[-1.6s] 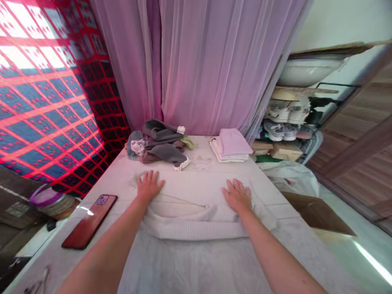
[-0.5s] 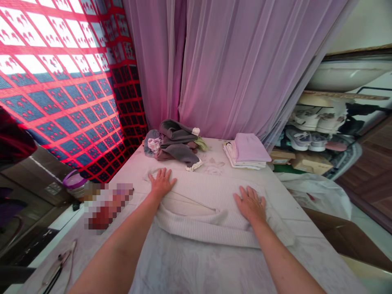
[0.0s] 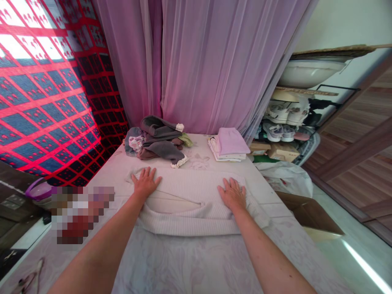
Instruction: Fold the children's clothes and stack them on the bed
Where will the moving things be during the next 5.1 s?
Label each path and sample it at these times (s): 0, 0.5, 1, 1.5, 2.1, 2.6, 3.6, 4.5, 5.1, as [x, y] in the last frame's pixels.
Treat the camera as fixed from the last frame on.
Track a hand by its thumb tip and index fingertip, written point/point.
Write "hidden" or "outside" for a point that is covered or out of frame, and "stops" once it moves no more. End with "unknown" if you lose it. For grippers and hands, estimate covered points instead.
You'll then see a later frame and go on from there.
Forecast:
white ribbed children's pants: [193, 200] [193, 200] [193, 200] [193, 200] [194, 202] [197, 197] [197, 187] [192, 185] [195, 188]
left hand: [160, 176]/[155, 169] [160, 176]/[155, 169] [160, 176]/[155, 169] [155, 176]/[154, 172] [145, 213]/[148, 209] [150, 205]/[151, 206] [150, 170]/[151, 167] [141, 169]/[142, 168] [134, 167]/[127, 173]
right hand: [220, 186]/[224, 179] [220, 186]/[224, 179] [220, 186]/[224, 179] [231, 190]/[228, 181] [251, 210]/[246, 207] [257, 231]/[246, 216] [247, 179]/[245, 180] [236, 179]/[236, 177] [261, 171]/[260, 164]

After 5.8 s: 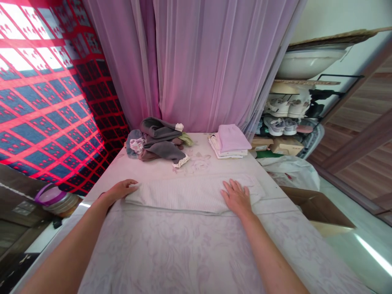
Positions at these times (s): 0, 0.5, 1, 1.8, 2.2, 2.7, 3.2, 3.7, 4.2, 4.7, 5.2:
left hand: [139, 188]/[138, 187] [134, 189]/[138, 182] [142, 197]/[149, 189] [155, 209]/[155, 207] [151, 202]/[153, 201] [141, 199]/[146, 198] [132, 200]/[138, 195] [125, 203]/[132, 197] [142, 202]/[148, 195] [147, 204]/[149, 194] [147, 203]/[149, 194]
right hand: [222, 190]/[223, 183] [213, 192]/[212, 182] [207, 197]/[208, 187] [214, 214]/[209, 210] [212, 209]/[209, 210] [217, 213]/[209, 212] [217, 214]/[208, 212] [218, 213]/[209, 212] [213, 212]/[208, 212] [223, 195]/[223, 186] [256, 189]/[267, 189]

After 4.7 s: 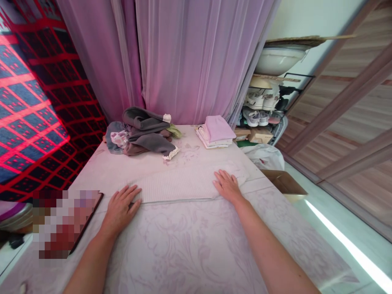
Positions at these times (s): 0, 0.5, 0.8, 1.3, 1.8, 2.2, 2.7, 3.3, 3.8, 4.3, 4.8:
left hand: [139, 200]/[140, 190] [139, 199]/[140, 190] [139, 199]/[140, 190] [140, 199]/[140, 190] [153, 197]/[154, 189] [205, 199]/[206, 190] [209, 210]/[211, 197] [207, 207]/[211, 198] [211, 208]/[213, 197] [209, 210]/[215, 201] [209, 209]/[216, 202]
right hand: [215, 181]/[214, 174] [243, 173]/[251, 172] [243, 175]/[244, 168] [209, 199]/[210, 195] [216, 198]/[210, 193] [213, 206]/[208, 198] [217, 209]/[212, 205] [215, 200]/[212, 200] [219, 205]/[215, 206] [226, 197]/[218, 198] [241, 183]/[237, 181]

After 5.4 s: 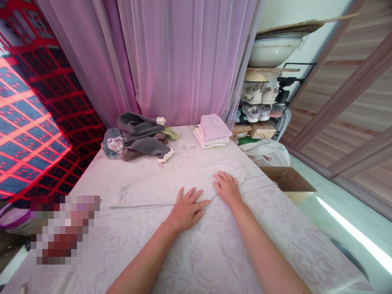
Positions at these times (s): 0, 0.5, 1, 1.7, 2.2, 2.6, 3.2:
white ribbed children's pants: [184, 184] [184, 186] [182, 186] [175, 187] [178, 185] stops
left hand: [203, 212]/[210, 202] [156, 201]/[159, 194] [137, 196]/[139, 193] [138, 196]/[137, 187] [135, 194]/[136, 187] [125, 182]/[131, 179] [130, 182]/[128, 181]
right hand: [215, 181]/[213, 176] [216, 182]/[215, 177] [215, 180]/[212, 176] [204, 170]/[207, 162] [222, 164]/[217, 160] [229, 162]/[223, 162] [189, 175]/[182, 169]

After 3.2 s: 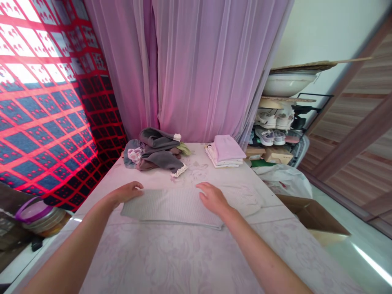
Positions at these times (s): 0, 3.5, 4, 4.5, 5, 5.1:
white ribbed children's pants: [191, 205] [202, 181] [194, 201] stops
left hand: [145, 193]/[143, 191] [145, 184]/[139, 181] [139, 187]/[136, 190] [180, 219]/[178, 219] [188, 220]/[187, 221] [188, 219]/[187, 221]
right hand: [202, 193]/[195, 186] [263, 152]/[259, 150] [251, 191]/[256, 187] [263, 199]/[260, 198] stops

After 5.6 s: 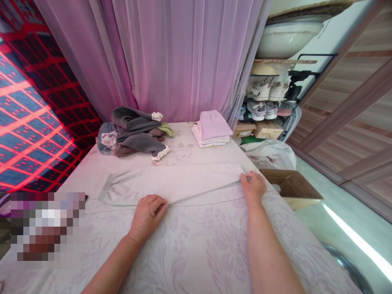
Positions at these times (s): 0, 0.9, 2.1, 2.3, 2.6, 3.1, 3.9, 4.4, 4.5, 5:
white ribbed children's pants: [176, 183] [177, 181] [177, 184] [177, 184] [177, 184] [177, 184] [170, 187] [160, 181] stops
left hand: [166, 204]/[166, 206] [167, 205]/[167, 205] [169, 207]/[173, 197] [171, 208]/[174, 195] [172, 208]/[173, 193] [169, 205]/[170, 193] [118, 186]/[113, 185] [102, 171]/[103, 168] [101, 175]/[100, 170] [125, 185]/[124, 176]
right hand: [243, 174]/[244, 176] [244, 174]/[245, 175] [228, 170]/[230, 161] [220, 177]/[221, 170] [216, 176]/[216, 167] [187, 186]/[187, 176] [179, 192]/[180, 184] [183, 189]/[185, 181] stops

